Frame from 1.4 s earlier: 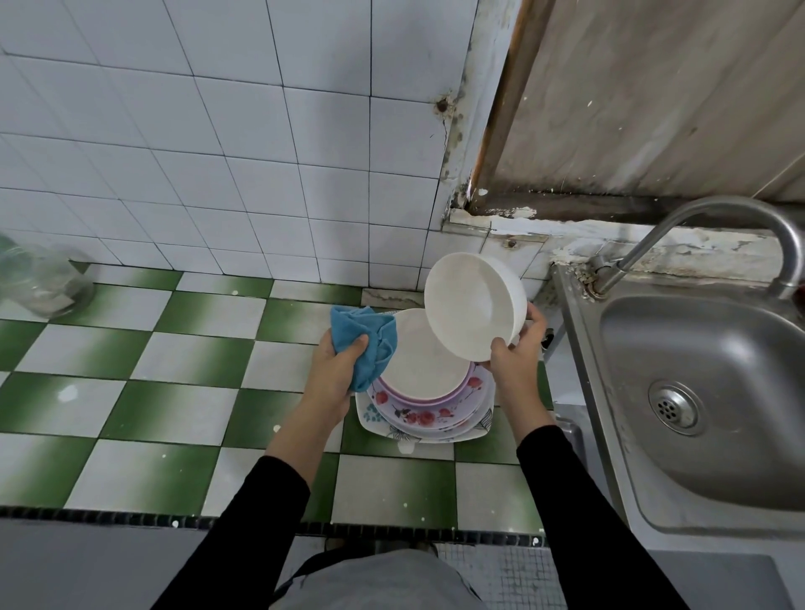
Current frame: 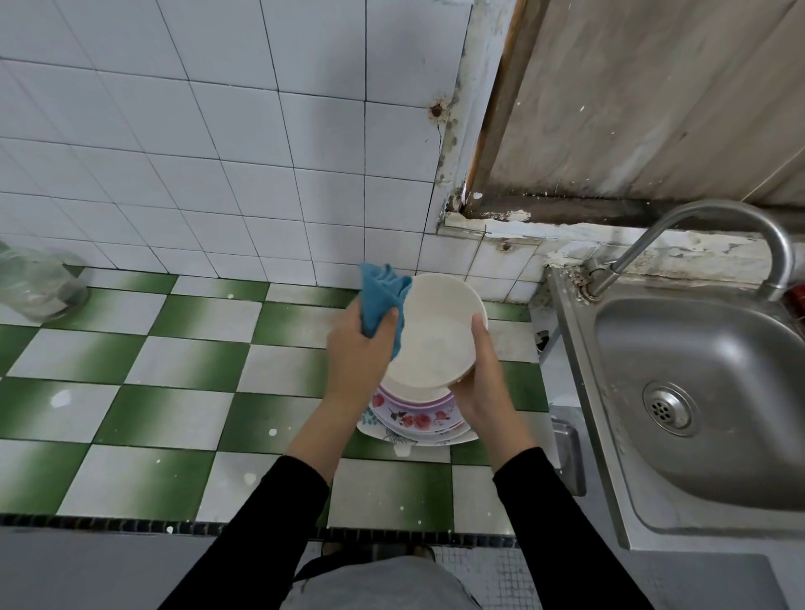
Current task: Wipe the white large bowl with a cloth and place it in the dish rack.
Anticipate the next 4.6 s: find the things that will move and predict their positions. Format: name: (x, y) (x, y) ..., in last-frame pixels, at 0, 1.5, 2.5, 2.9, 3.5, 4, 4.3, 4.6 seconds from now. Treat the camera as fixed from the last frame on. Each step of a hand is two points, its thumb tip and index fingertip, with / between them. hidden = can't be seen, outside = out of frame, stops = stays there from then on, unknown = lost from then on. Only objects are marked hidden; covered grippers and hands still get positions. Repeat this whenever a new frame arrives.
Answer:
blue cloth: (384, 302) (430, 366) (433, 354) (401, 297) (442, 352) (407, 312) (436, 350) (435, 368)
large white bowl: (431, 331) (417, 323) (408, 315) (417, 312) (414, 314) (398, 321) (407, 328) (419, 327)
left hand: (392, 305)/(386, 299) (441, 383)/(421, 382) (445, 364)/(443, 366) (398, 324)/(400, 275) (433, 368)/(420, 373) (412, 337)/(413, 289) (447, 380)/(457, 350) (435, 408)/(422, 383)
right hand: (475, 308)/(456, 319) (478, 292)/(448, 302) (459, 277)/(434, 294) (464, 286)/(445, 294) (472, 283)/(446, 293) (446, 296)/(431, 303) (468, 305)/(443, 313) (480, 298)/(454, 308)

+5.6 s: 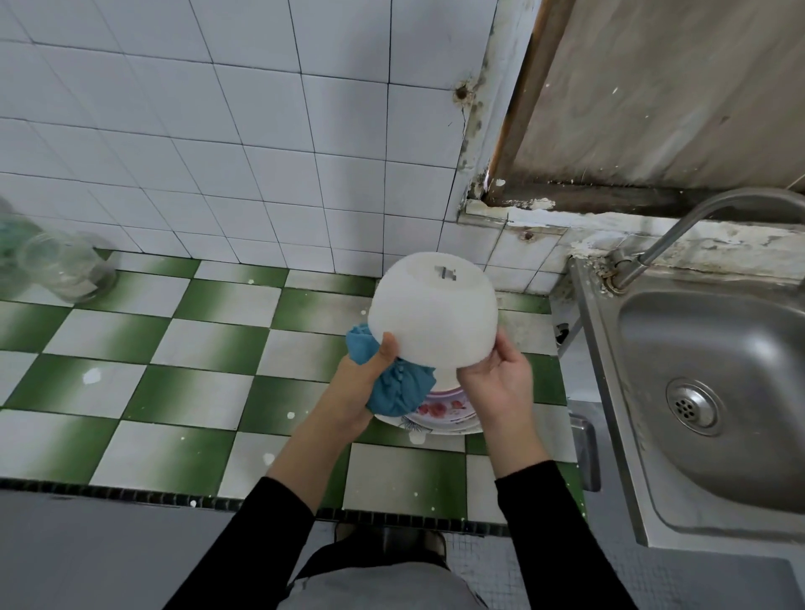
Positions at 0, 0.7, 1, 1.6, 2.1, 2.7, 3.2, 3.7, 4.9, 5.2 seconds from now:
blue cloth: (394, 376) (432, 276) (442, 289) (409, 290) (398, 316) (450, 281) (402, 285) (457, 311) (420, 295) (390, 274)
large white bowl: (434, 309) (439, 307) (433, 315) (449, 328) (450, 290) (450, 306) (449, 322) (436, 332) (444, 303) (425, 328)
left hand: (400, 332)/(400, 332) (444, 284)/(447, 281) (457, 324)/(454, 268) (423, 264)/(427, 280) (388, 285)/(407, 283) (458, 280)/(454, 263) (410, 258)/(422, 270) (459, 329)/(463, 294) (404, 315)/(416, 273) (373, 298)/(383, 259)
right hand: (490, 325)/(467, 305) (465, 299)/(444, 319) (471, 293)/(447, 301) (480, 295)/(460, 312) (503, 304)/(494, 279) (478, 284)/(456, 284) (505, 311)/(502, 303) (480, 313)/(458, 303) (481, 312)/(459, 302) (496, 308)/(475, 338)

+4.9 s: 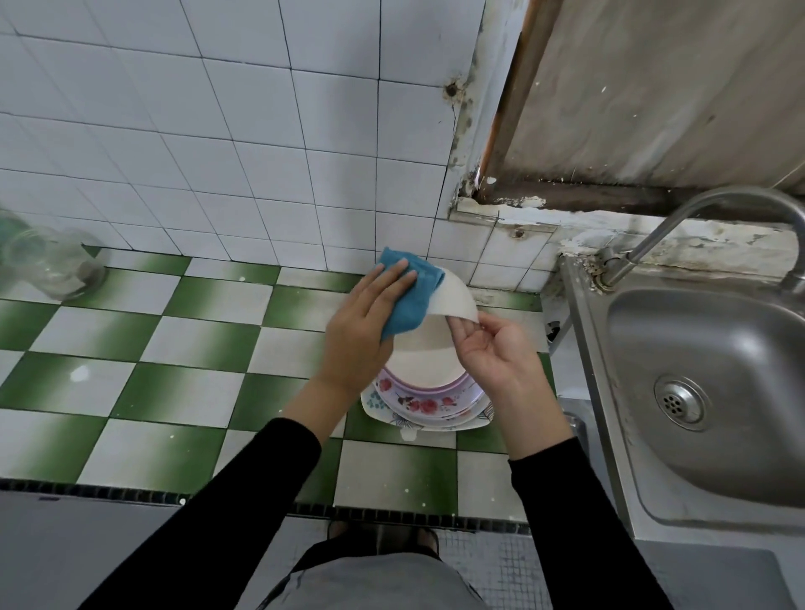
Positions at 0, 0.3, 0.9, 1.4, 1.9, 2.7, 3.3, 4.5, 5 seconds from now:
blue cloth: (410, 291) (380, 270) (382, 325) (390, 263) (442, 318) (462, 344) (546, 347) outside outside
large white bowl: (434, 299) (415, 324) (445, 321) (443, 329) (433, 320) (476, 321) (650, 392) outside outside
left hand: (394, 311)/(405, 269) (363, 293)/(373, 255) (389, 311)/(375, 289) (394, 252)/(370, 246) (431, 344)/(447, 304) (464, 372)/(466, 340) (555, 350)/(551, 328) outside outside
right hand: (471, 308)/(449, 298) (485, 304)/(464, 333) (494, 311)/(430, 320) (494, 316)/(434, 327) (488, 310)/(421, 318) (527, 299)/(464, 319) (677, 393)/(663, 385) unknown

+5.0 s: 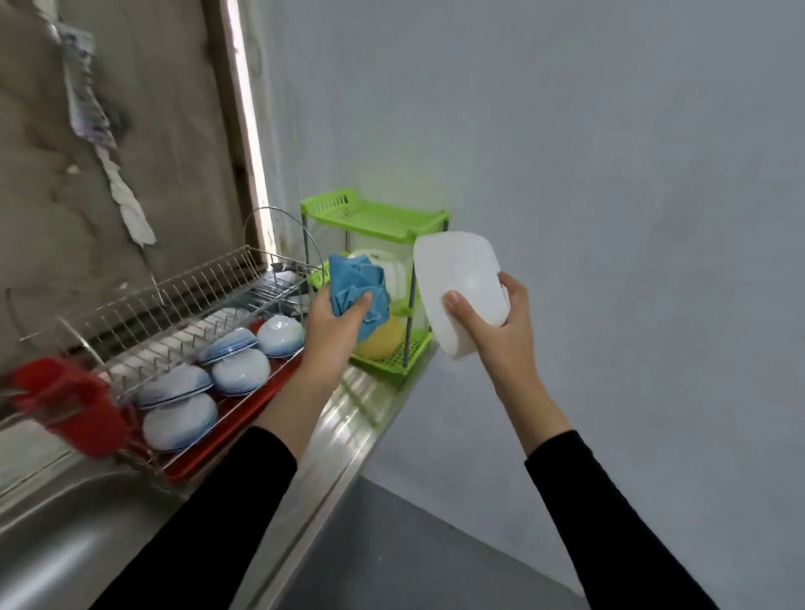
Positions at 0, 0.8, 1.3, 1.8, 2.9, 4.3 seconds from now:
blue cloth: (358, 293) (306, 207) (290, 237) (256, 419) hidden hidden
large white bowl: (459, 292) (372, 201) (385, 204) (385, 204) hidden hidden
left hand: (368, 291)/(358, 279) (317, 209)/(307, 203) (302, 238)/(290, 230) (273, 419)/(254, 415) unknown
right hand: (447, 296)/(495, 272) (343, 206)/(389, 174) (334, 210)/(332, 192) (291, 406)/(288, 397) unknown

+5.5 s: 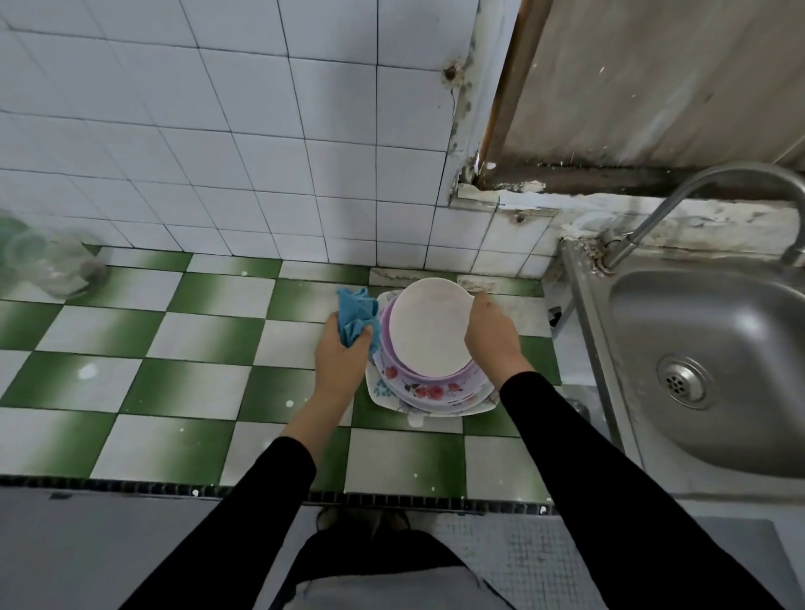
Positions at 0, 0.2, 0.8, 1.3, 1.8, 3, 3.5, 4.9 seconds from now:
blue cloth: (357, 316) (360, 317) (367, 317) (374, 322) (376, 321) (426, 335) (473, 347) (450, 356)
large white bowl: (433, 327) (436, 330) (445, 310) (449, 301) (460, 291) (429, 320) (442, 312) (444, 321)
left hand: (369, 321)/(353, 308) (373, 323)/(356, 311) (377, 323)/(364, 310) (383, 328)/(370, 315) (383, 324)/(373, 313) (429, 361)/(414, 325) (484, 352)/(481, 368) (431, 369)/(417, 355)
right hand: (486, 321)/(483, 298) (492, 326)/(481, 299) (491, 331)/(495, 308) (482, 317)/(500, 294) (482, 328)/(502, 292) (490, 289)/(460, 305) (508, 292)/(470, 303) (510, 284)/(477, 300)

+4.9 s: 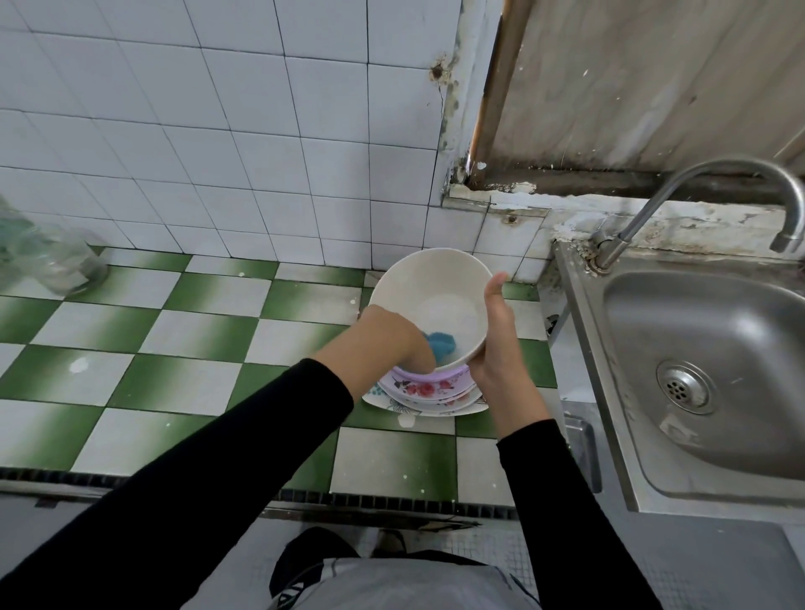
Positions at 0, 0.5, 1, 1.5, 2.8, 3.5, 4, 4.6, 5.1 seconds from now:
blue cloth: (438, 346) (447, 279) (438, 344) (439, 295) (464, 352) (441, 349) (461, 333) (384, 342) (415, 279)
large white bowl: (431, 309) (409, 294) (431, 306) (410, 313) (440, 313) (432, 321) (448, 297) (437, 283) (445, 292)
left hand: (418, 357)/(405, 346) (452, 307)/(446, 253) (415, 352)/(415, 336) (432, 305)/(439, 270) (460, 349)/(452, 362) (433, 351)/(440, 343) (460, 348)/(450, 334) (386, 294)/(401, 304) (420, 286)/(425, 292)
right hand: (494, 266)/(466, 293) (473, 264)/(453, 293) (491, 264)/(464, 291) (465, 275)/(444, 296) (500, 272)/(477, 300) (474, 279)/(475, 302) (531, 264)/(481, 285) (494, 303)/(477, 281) (471, 283)/(456, 277)

